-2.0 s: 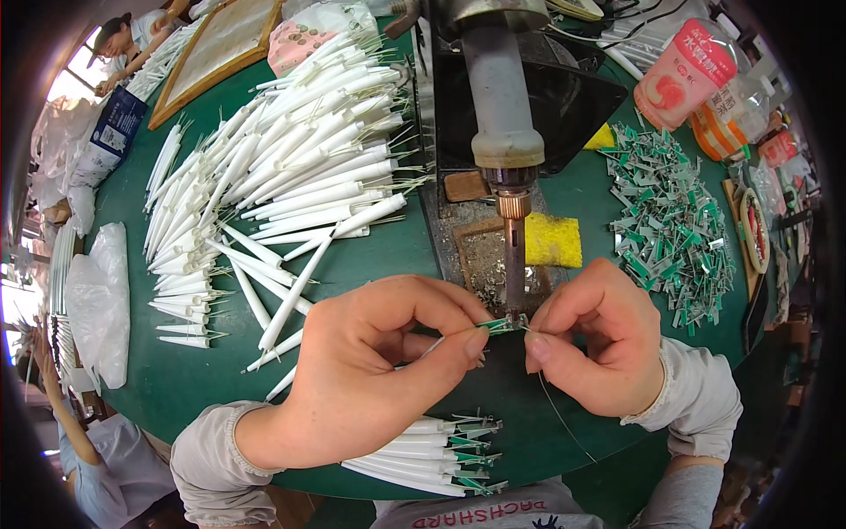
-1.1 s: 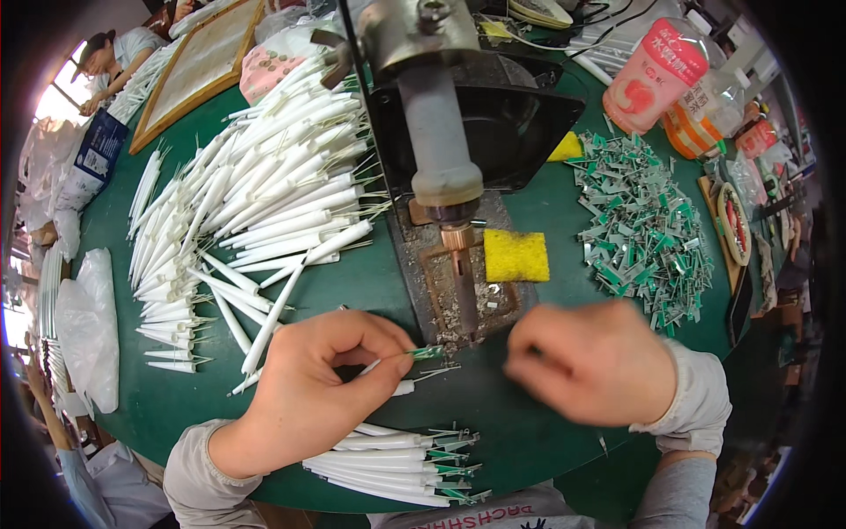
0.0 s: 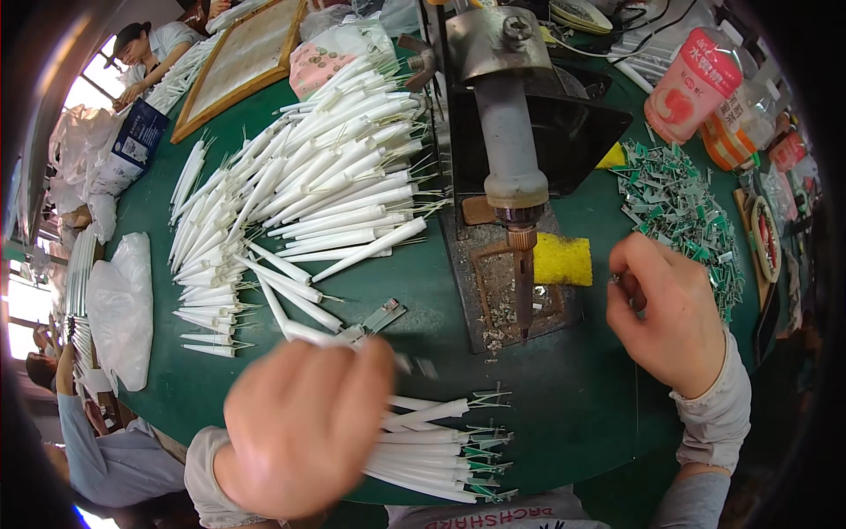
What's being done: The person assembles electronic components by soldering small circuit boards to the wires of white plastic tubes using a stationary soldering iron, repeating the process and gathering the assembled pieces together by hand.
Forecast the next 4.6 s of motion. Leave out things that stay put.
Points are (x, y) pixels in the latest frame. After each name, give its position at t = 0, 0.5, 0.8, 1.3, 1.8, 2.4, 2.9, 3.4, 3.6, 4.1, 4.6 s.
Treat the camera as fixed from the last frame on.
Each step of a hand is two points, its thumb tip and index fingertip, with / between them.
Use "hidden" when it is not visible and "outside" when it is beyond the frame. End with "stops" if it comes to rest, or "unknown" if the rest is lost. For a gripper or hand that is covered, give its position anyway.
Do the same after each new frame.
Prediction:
white plastic tube with wires: (320, 340) (393, 317) (421, 328) (436, 403) (442, 415) (440, 417) (434, 419) (430, 414) (428, 408) (434, 371) (440, 369)
small green circuit board: (617, 279) (597, 293) (556, 352) (513, 392) (505, 403) (508, 412) (503, 400) (504, 396) (505, 394) (507, 349) (516, 343)
short solder wire: (636, 384) (630, 400) (619, 431) (561, 433) (551, 441) (552, 441) (548, 436) (548, 434) (547, 431) (564, 419) (572, 409)
left hand: (353, 366)/(359, 354) (417, 354)/(412, 323) (417, 337)/(411, 319) (467, 405)/(473, 392) (484, 412)/(488, 401) (478, 416)/(489, 411) (481, 425)/(482, 415) (480, 417)/(483, 409) (483, 410)/(484, 405) (482, 369)/(482, 361) (491, 363)/(486, 352)
right hand: (623, 284)/(631, 269) (604, 303)/(610, 292) (587, 357)/(579, 346) (539, 394)/(534, 375) (527, 402)/(528, 382) (535, 411)/(528, 402) (536, 400)/(533, 384) (536, 395)/(533, 385) (537, 392)/(534, 381) (554, 372)/(549, 352) (546, 360)/(560, 346)

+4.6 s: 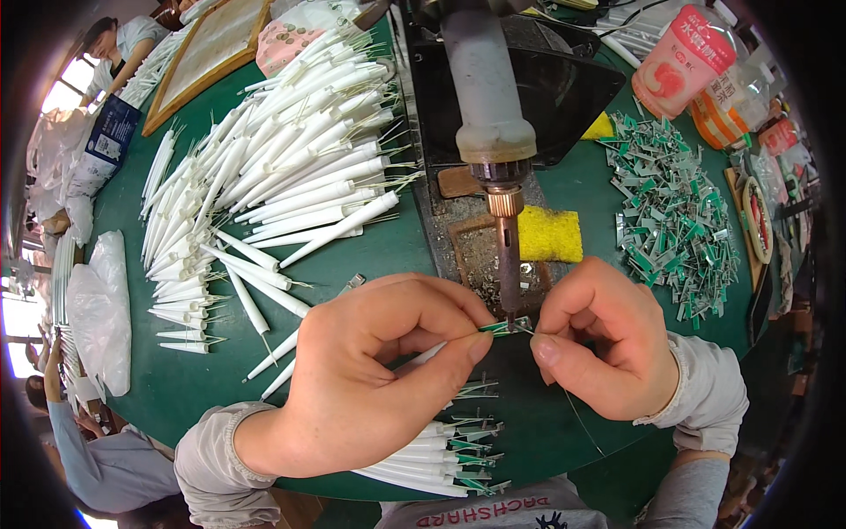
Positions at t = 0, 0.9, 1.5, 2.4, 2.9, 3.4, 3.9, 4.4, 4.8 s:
white plastic tube with wires: (420, 358) (416, 349) (401, 405) (387, 367) hidden hidden hidden hidden hidden
small green circuit board: (504, 327) (505, 322) (469, 392) (474, 361) hidden hidden hidden hidden hidden
pair of white tubes with circuit boards: (280, 362) (280, 362) (280, 362) (319, 346) (366, 384) hidden hidden hidden hidden
bunch of white tubes with circuit boards: (423, 460) (423, 460) (423, 460) (423, 460) (417, 449) (444, 471) (429, 475) (374, 507) outside
short solder wire: (568, 399) (558, 394) (654, 388) (645, 361) (640, 367) (641, 372) (642, 377) (641, 376) (638, 362)
left hand: (477, 351)/(470, 339) (469, 342)/(460, 333) (432, 401)/(430, 401) (319, 365)/(310, 345) (400, 500)/(411, 387) (408, 466)/(435, 411) (409, 502)/(405, 429) (381, 522)/(382, 470) outside/(312, 516)
right hand: (538, 346)/(553, 331) (531, 343)/(545, 327) (622, 271)/(637, 269) (616, 256)/(628, 240) (602, 262)/(612, 246) (603, 258)/(613, 243) (606, 262)/(615, 248) (605, 264)/(616, 249) (601, 264)/(607, 249)

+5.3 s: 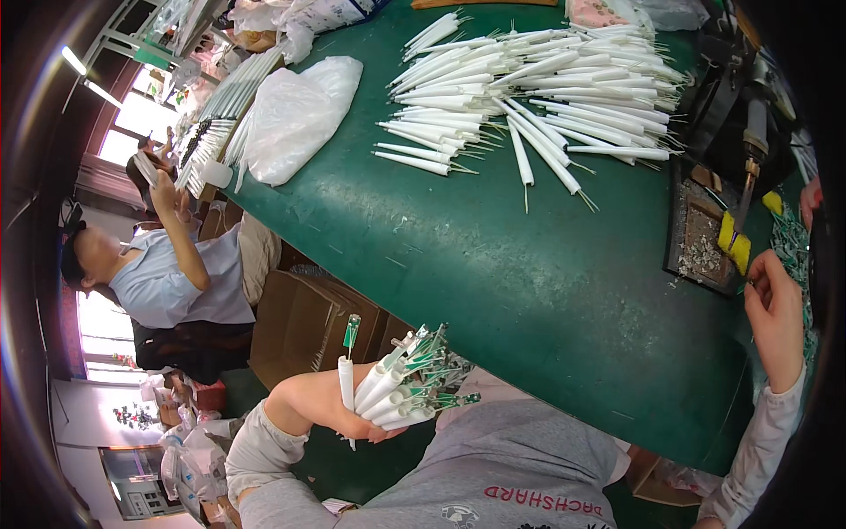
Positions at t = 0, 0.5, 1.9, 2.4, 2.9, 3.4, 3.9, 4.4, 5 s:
white plastic tube with wires: (521, 152) (521, 152) (663, 281) (652, 262) (668, 279) (668, 280) (672, 265) (678, 240) (683, 226)
small green circuit board: hidden hidden (699, 334) (706, 330) (700, 297) (699, 290) (703, 284) (713, 254) (720, 244)
short solder wire: hidden hidden (692, 390) (698, 380) (693, 374) (695, 369) (695, 363) (713, 347) (711, 339)
left hand: (381, 441)/(406, 413) (372, 430)/(392, 394) (662, 324)/(679, 309) (651, 314)/(670, 308) (660, 320)/(664, 312) (659, 315)/(662, 309) (667, 303)/(669, 301) (677, 275)/(677, 269) (686, 266)/(686, 261)
right hand: (754, 287)/(759, 281) (750, 288)/(755, 280) (686, 345)/(681, 332) (688, 336)/(680, 338) (692, 327)/(691, 317) (695, 320)/(695, 311) (697, 321)/(697, 305) (714, 298)/(719, 298) (712, 293)/(725, 288)

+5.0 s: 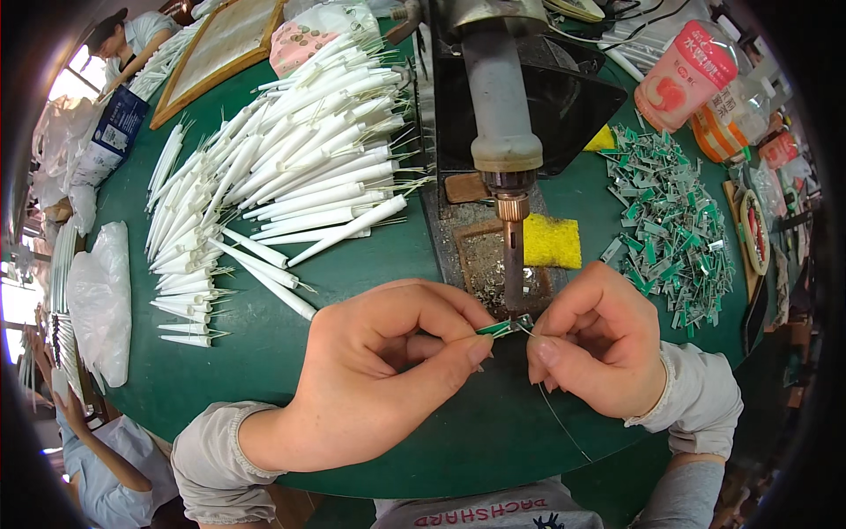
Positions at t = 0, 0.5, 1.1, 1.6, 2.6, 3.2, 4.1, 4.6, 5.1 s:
white plastic tube with wires: (418, 360) (421, 346) (422, 368) (399, 441) (442, 441) stops
small green circuit board: (504, 327) (503, 321) (498, 336) (500, 436) (501, 445) stops
white plastic tube with wires: (353, 226) (353, 226) (353, 226) (353, 226) (363, 283) (416, 388) (435, 412) stops
small green circuit board: (611, 249) (611, 249) (611, 249) (611, 249) (582, 288) (542, 371) (509, 405) (504, 394) (504, 393)
short solder wire: (550, 405) (543, 402) (578, 420) (655, 365) (628, 391) (612, 423) (582, 441) (562, 430) (558, 429)
left hand: (475, 350)/(472, 344) (477, 342)/(470, 337) (469, 358)/(467, 352) (481, 447)/(480, 443) (382, 297)/(397, 267) (448, 388)/(457, 371) (476, 416)/(483, 402) (475, 417)/(481, 410) (474, 415)/(480, 410)
right hand: (534, 348)/(553, 329) (531, 347)/(545, 327) (537, 372)/(550, 362) (641, 244)/(647, 238) (599, 300)/(607, 286) (575, 360)/(573, 348) (530, 404)/(529, 391) (540, 392)/(537, 378) (536, 395)/(535, 377)

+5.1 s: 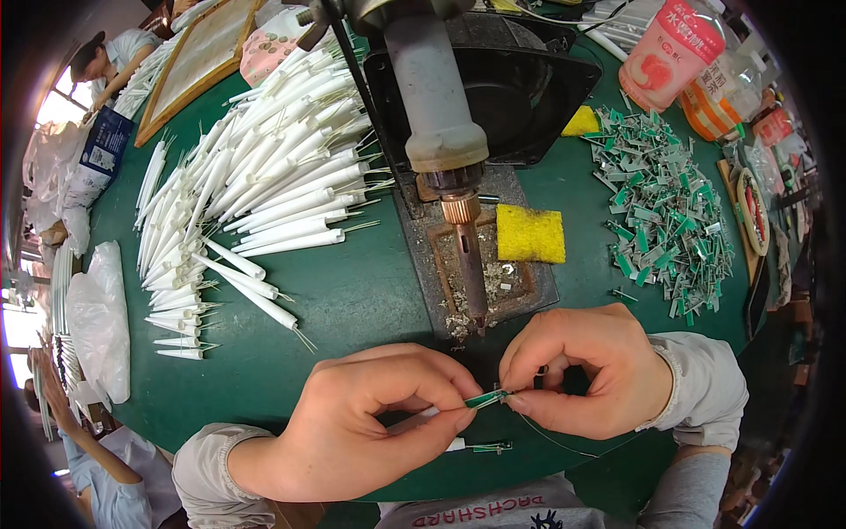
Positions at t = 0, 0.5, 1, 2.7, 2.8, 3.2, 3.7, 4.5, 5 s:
white plastic tube with wires: (412, 418) (414, 408) (408, 370) (408, 411) (409, 419) (402, 423) (388, 441) hidden hidden
small green circuit board: (485, 398) (491, 387) (481, 338) (472, 395) (472, 404) (477, 406) (463, 424) hidden hidden
short solder wire: (545, 434) (543, 428) (561, 415) hidden hidden hidden hidden hidden hidden
left hand: (457, 420)/(462, 415) (456, 409)/(461, 404) (455, 362)/(451, 356) (437, 406)/(436, 406) (431, 416)/(433, 416) (421, 407)/(424, 412) (396, 418)/(403, 423) (615, 406)/(675, 381) (615, 422)/(675, 397)
right hand: (522, 397)/(518, 380) (521, 389)/(516, 366) (525, 360)/(546, 352) unknown

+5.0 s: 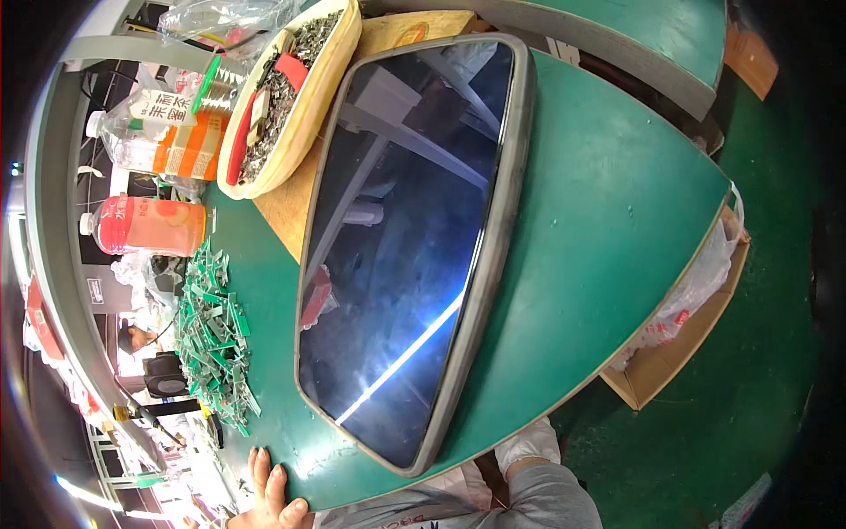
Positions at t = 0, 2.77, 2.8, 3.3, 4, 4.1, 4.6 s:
white plastic tube with wires: (247, 489) (247, 489) (247, 489) (247, 489) (251, 488) (256, 485) (241, 512)
small green circuit board: (248, 493) (248, 493) (248, 493) (248, 493) (260, 487) (267, 486) (240, 505)
small green circuit board: hidden (225, 508) (225, 508) (225, 508) (229, 494) (234, 491) (213, 509)
left hand: (305, 503)/(289, 502) outside outside outside (270, 487)/(244, 472) (273, 485)/(255, 471) (251, 510)/(244, 500)

